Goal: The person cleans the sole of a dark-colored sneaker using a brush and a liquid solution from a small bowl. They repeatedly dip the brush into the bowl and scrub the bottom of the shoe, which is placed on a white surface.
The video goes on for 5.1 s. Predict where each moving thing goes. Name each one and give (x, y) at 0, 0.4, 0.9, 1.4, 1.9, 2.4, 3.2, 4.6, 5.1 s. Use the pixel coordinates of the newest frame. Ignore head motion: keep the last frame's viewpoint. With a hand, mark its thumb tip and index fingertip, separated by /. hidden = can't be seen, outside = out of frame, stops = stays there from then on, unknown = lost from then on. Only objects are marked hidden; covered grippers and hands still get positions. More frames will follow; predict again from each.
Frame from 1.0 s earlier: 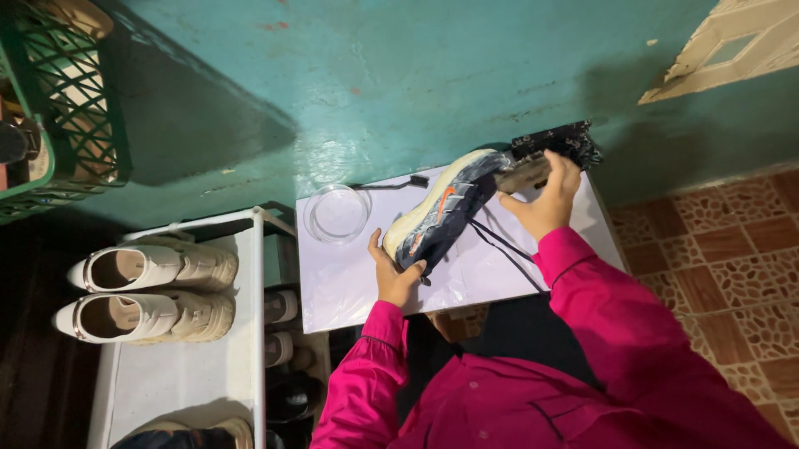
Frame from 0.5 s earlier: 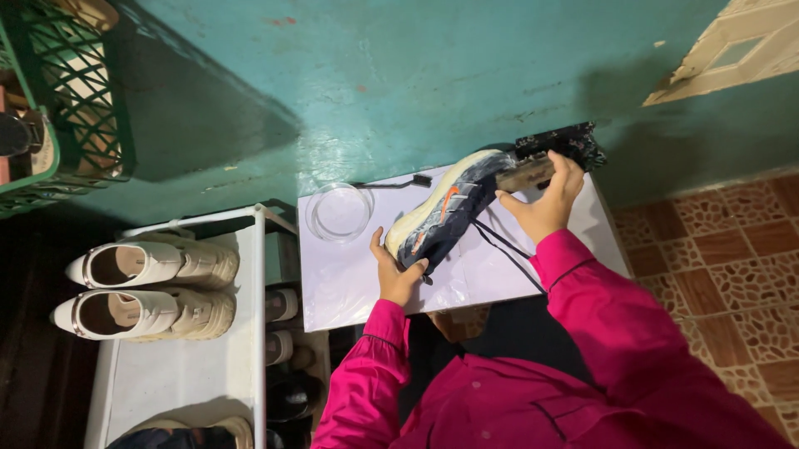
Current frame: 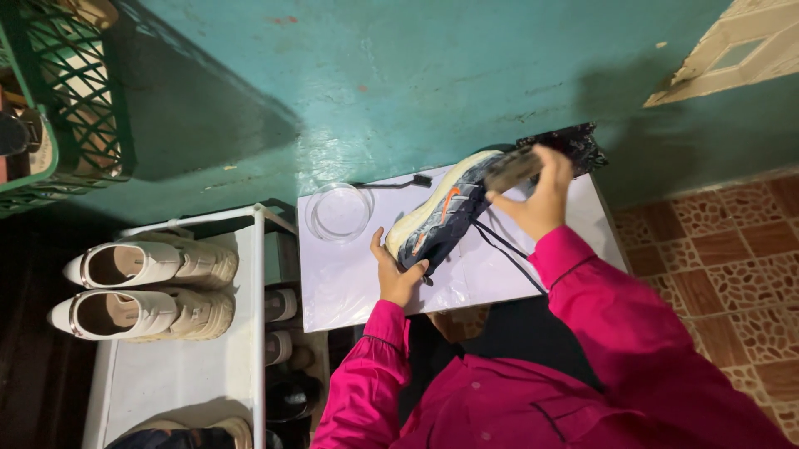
wooden scrub brush: (513, 170) (506, 182) (469, 205) (482, 196) (498, 180) (519, 176) (510, 179) (510, 185) (473, 210)
right hand: (494, 197)/(536, 149) (488, 210)/(529, 157) (458, 235)/(483, 175) (469, 227)/(498, 168) (482, 205)/(517, 153) (502, 199)/(539, 155) (494, 203)/(526, 161) (490, 202)/(544, 165) (459, 238)/(493, 176)

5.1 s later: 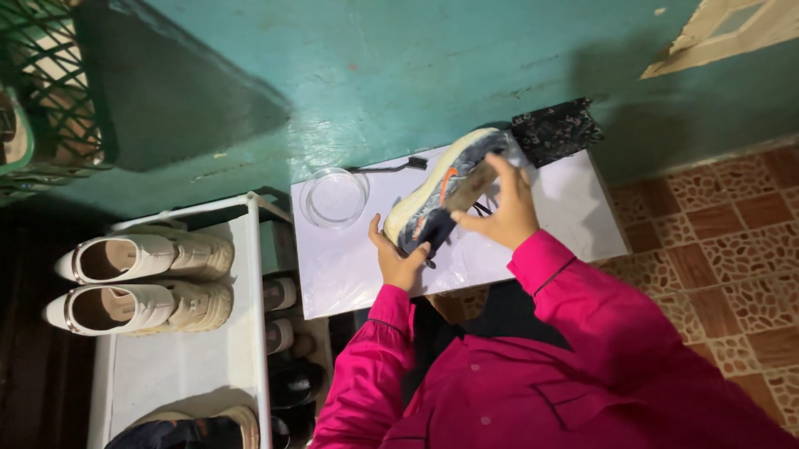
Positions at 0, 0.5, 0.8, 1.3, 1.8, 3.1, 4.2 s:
navy sneaker with cream sole and orange logo: (446, 190) (457, 193) (462, 192) (465, 191) (457, 191) (465, 190) (445, 191)
wooden scrub brush: (471, 188) (467, 208) (472, 218) (461, 227) (444, 206) (457, 231) (467, 205)
left hand: (433, 248)/(377, 216) (453, 252)/(392, 226) (457, 252)/(398, 219) (455, 253)/(399, 217) (459, 256)/(398, 218) (456, 255)/(403, 215) (421, 242)/(431, 238)
right hand: (457, 218)/(490, 153) (453, 235)/(479, 180) (459, 244)/(490, 192) (450, 254)/(475, 205) (432, 228)/(451, 174) (447, 255)/(457, 208) (456, 232)/(485, 180)

